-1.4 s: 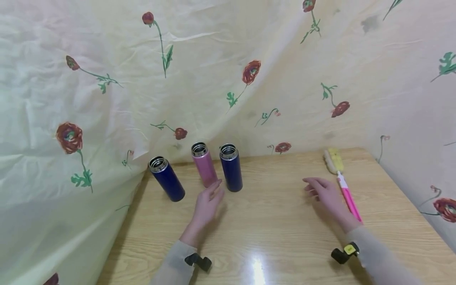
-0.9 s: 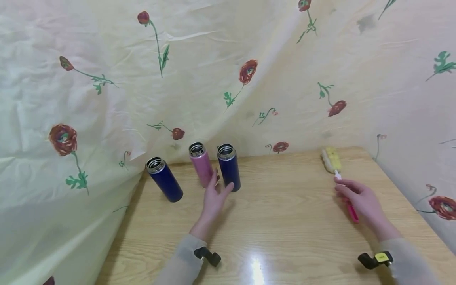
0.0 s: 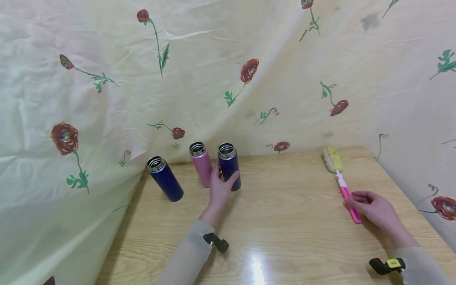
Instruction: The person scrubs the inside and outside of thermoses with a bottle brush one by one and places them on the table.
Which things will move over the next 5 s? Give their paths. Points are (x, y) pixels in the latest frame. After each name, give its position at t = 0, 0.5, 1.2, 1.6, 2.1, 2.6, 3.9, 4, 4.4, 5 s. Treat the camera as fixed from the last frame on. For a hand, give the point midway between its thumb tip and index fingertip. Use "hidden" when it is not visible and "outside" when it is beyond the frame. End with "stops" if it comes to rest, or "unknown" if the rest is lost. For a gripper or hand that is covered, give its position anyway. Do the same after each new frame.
pink-handled bottle brush with yellow sponge head: (342, 183) (341, 182) (339, 183) (338, 183) (338, 183) (340, 182) (350, 173) (350, 174) (347, 172) (332, 154)
right hand: (358, 197) (355, 202) (354, 203) (356, 203) (357, 203) (359, 200) (385, 182) (386, 180) (388, 176) (377, 152)

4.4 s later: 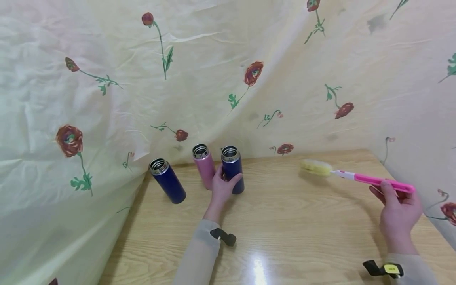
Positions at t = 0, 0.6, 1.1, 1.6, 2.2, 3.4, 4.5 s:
pink-handled bottle brush with yellow sponge head: (353, 176) (337, 158) (312, 133) (271, 112) (258, 114) (243, 122) (237, 131)
right hand: (394, 180) (383, 156) (352, 116) (306, 82) (285, 81) (257, 94) (242, 108)

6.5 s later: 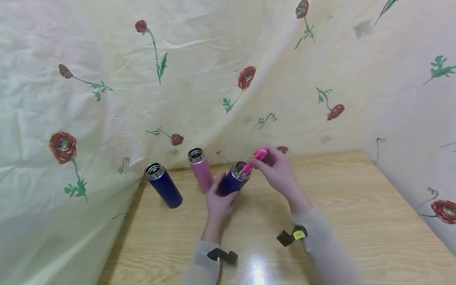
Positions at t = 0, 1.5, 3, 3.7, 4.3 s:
dark blue thermos: (233, 180) (238, 183) (244, 187) stops
pink-handled bottle brush with yellow sponge head: (243, 172) (255, 174) (252, 182) (254, 179) (269, 176)
left hand: (240, 182) (244, 186) (249, 190) stops
right hand: (259, 158) (281, 163) (272, 170) (275, 168) (301, 163)

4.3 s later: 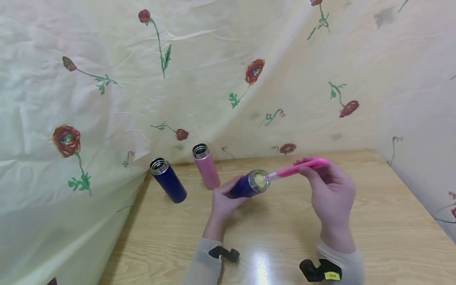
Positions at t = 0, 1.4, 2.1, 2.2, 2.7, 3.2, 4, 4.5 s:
dark blue thermos: (248, 185) (253, 186) (253, 187) (253, 187) (256, 189) stops
pink-handled bottle brush with yellow sponge head: (275, 176) (268, 179) (263, 181) (263, 181) (268, 183) (268, 183) (268, 183) (274, 181)
left hand: (253, 188) (257, 190) (257, 188) (257, 188) (260, 190) stops
right hand: (310, 164) (298, 166) (286, 169) (286, 169) (291, 171) (292, 173) (286, 175) (298, 169)

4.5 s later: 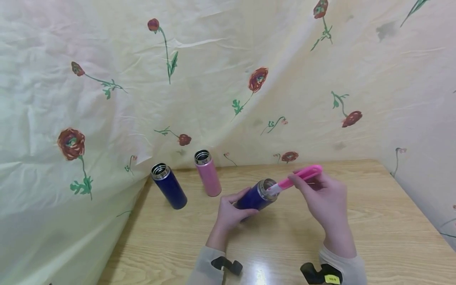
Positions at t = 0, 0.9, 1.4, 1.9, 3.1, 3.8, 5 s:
pink-handled bottle brush with yellow sponge head: (276, 188) (294, 183) (277, 192) (266, 193) (285, 184) (288, 187) (269, 194)
right hand: (301, 177) (329, 174) (305, 187) (286, 187) (313, 173) (319, 179) (291, 192)

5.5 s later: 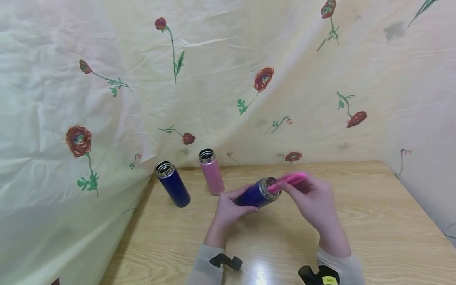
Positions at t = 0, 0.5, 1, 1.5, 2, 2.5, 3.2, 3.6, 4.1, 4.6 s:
dark blue thermos: (258, 195) (255, 193) (252, 192) (250, 193) (249, 193) (248, 194) (250, 196) (251, 196) (253, 196) (249, 191)
pink-handled bottle brush with yellow sponge head: (269, 189) (282, 184) (293, 182) (304, 181) (312, 182) (323, 183) (323, 180) (318, 180) (321, 176) (326, 174)
left hand: (263, 197) (260, 194) (258, 193) (257, 194) (256, 194) (254, 194) (255, 196) (255, 197) (255, 197) (253, 193)
right hand: (288, 185) (310, 173) (326, 171) (342, 168) (355, 169) (371, 170) (371, 172) (363, 172) (365, 170) (368, 168)

